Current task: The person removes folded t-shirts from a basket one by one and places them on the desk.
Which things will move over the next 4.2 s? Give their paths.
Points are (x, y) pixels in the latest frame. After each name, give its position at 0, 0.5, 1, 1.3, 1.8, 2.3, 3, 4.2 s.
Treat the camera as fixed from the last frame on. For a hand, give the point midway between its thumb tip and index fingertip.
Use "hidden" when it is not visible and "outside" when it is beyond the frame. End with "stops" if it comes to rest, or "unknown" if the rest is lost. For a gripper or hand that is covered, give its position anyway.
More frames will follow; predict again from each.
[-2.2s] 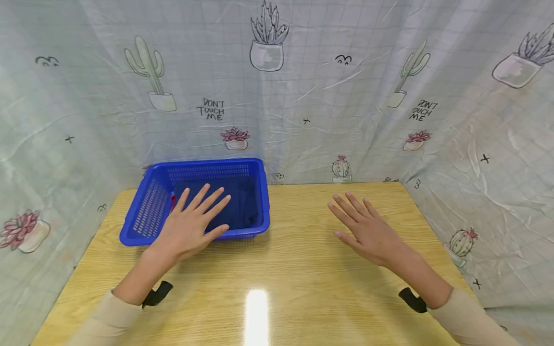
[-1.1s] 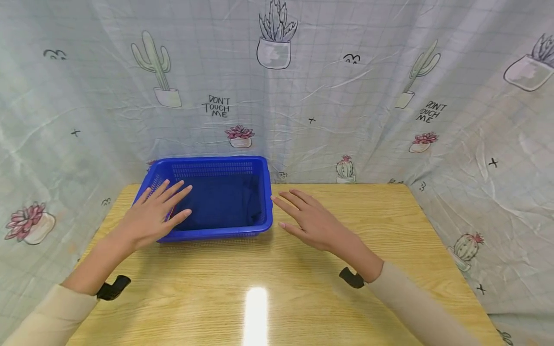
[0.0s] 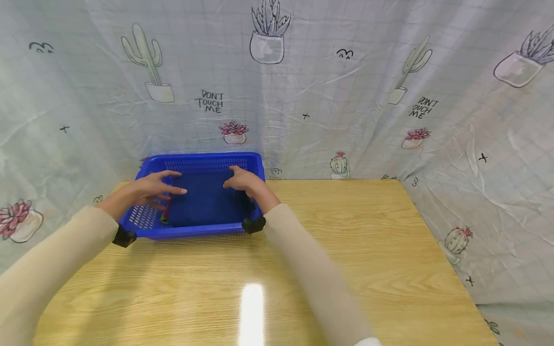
navy blue folded t-shirt: (209, 199) (208, 198) (207, 199) (206, 198) (203, 191) (201, 187) (200, 174) (249, 167)
left hand: (180, 183) (182, 190) (191, 194) (192, 195) (192, 183) (183, 176) (184, 162) (230, 158)
right hand: (225, 176) (220, 181) (219, 180) (220, 179) (215, 169) (215, 172) (220, 161) (268, 152)

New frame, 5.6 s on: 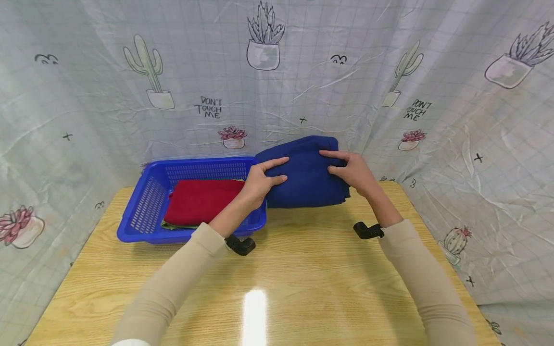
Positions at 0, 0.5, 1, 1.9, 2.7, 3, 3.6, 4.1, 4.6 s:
navy blue folded t-shirt: (304, 173) (318, 172) (320, 183) (315, 194) stops
left hand: (286, 168) (301, 168) (299, 177) (293, 187) (297, 188) (304, 183) (290, 177) (257, 186) (226, 188)
right hand: (323, 161) (337, 159) (334, 169) (327, 185) (327, 185) (323, 189) (311, 194) (293, 194) (267, 191)

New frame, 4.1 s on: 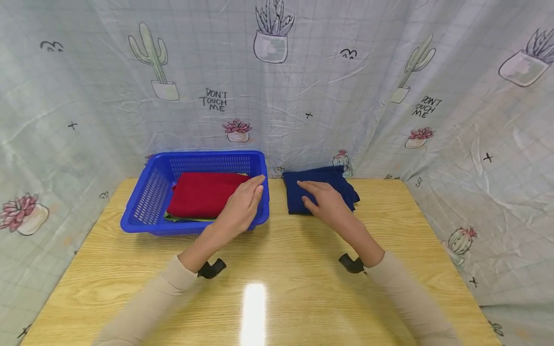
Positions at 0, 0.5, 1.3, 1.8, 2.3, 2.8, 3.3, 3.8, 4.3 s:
left hand: (262, 181) (230, 182) (188, 174) (183, 165) (177, 159) (182, 178) (183, 185) (193, 188) (196, 181)
right hand: (298, 191) (271, 187) (233, 177) (225, 169) (231, 174) (228, 180) (226, 178) (220, 179) (216, 179)

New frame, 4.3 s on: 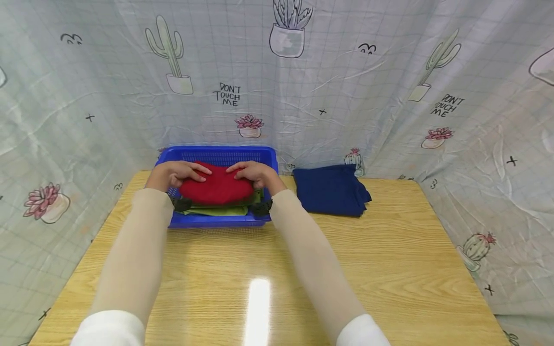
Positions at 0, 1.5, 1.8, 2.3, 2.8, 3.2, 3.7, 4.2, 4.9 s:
red folded t-shirt: (217, 184) (239, 174) (249, 178) (261, 189) (274, 198) (293, 205) (314, 214) (343, 223) (385, 225)
left hand: (207, 177) (218, 167) (226, 171) (238, 184) (250, 193) (269, 199) (290, 211) (316, 224) (357, 227)
right hand: (228, 175) (251, 166) (260, 170) (275, 183) (288, 195) (307, 203) (327, 210) (354, 217) (398, 217)

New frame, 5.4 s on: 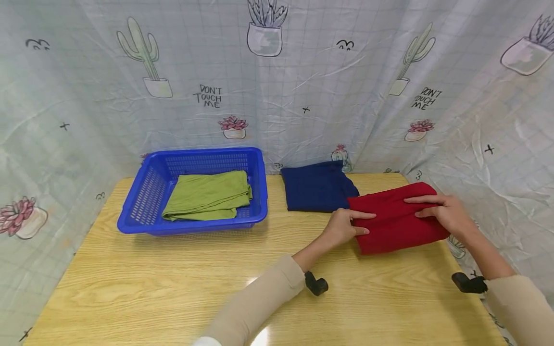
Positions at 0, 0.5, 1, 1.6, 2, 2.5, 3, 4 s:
red folded t-shirt: (397, 219) (399, 232) stops
left hand: (370, 225) (374, 229) (374, 228) (340, 234) (302, 236) (251, 230) (204, 205) (185, 160)
right hand: (409, 205) (409, 223) (409, 224) (410, 221) (386, 215) (344, 211) (301, 203) (234, 164)

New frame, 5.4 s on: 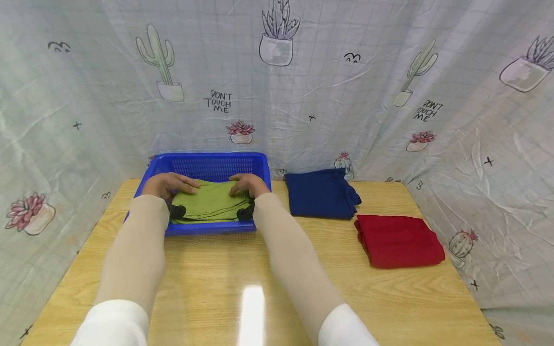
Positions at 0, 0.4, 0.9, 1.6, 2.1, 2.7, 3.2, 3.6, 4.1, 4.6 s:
green folded t-shirt: (209, 201) (211, 201) (212, 192) (212, 178) (215, 169) (224, 168) (238, 172) (263, 179) (298, 186) (313, 190)
left hand: (195, 189) (198, 189) (202, 180) (197, 167) (199, 157) (204, 158) (215, 164) (238, 173) (273, 182) (289, 186)
right hand: (226, 186) (223, 186) (224, 172) (222, 165) (228, 155) (238, 155) (253, 161) (280, 170) (314, 179) (329, 183)

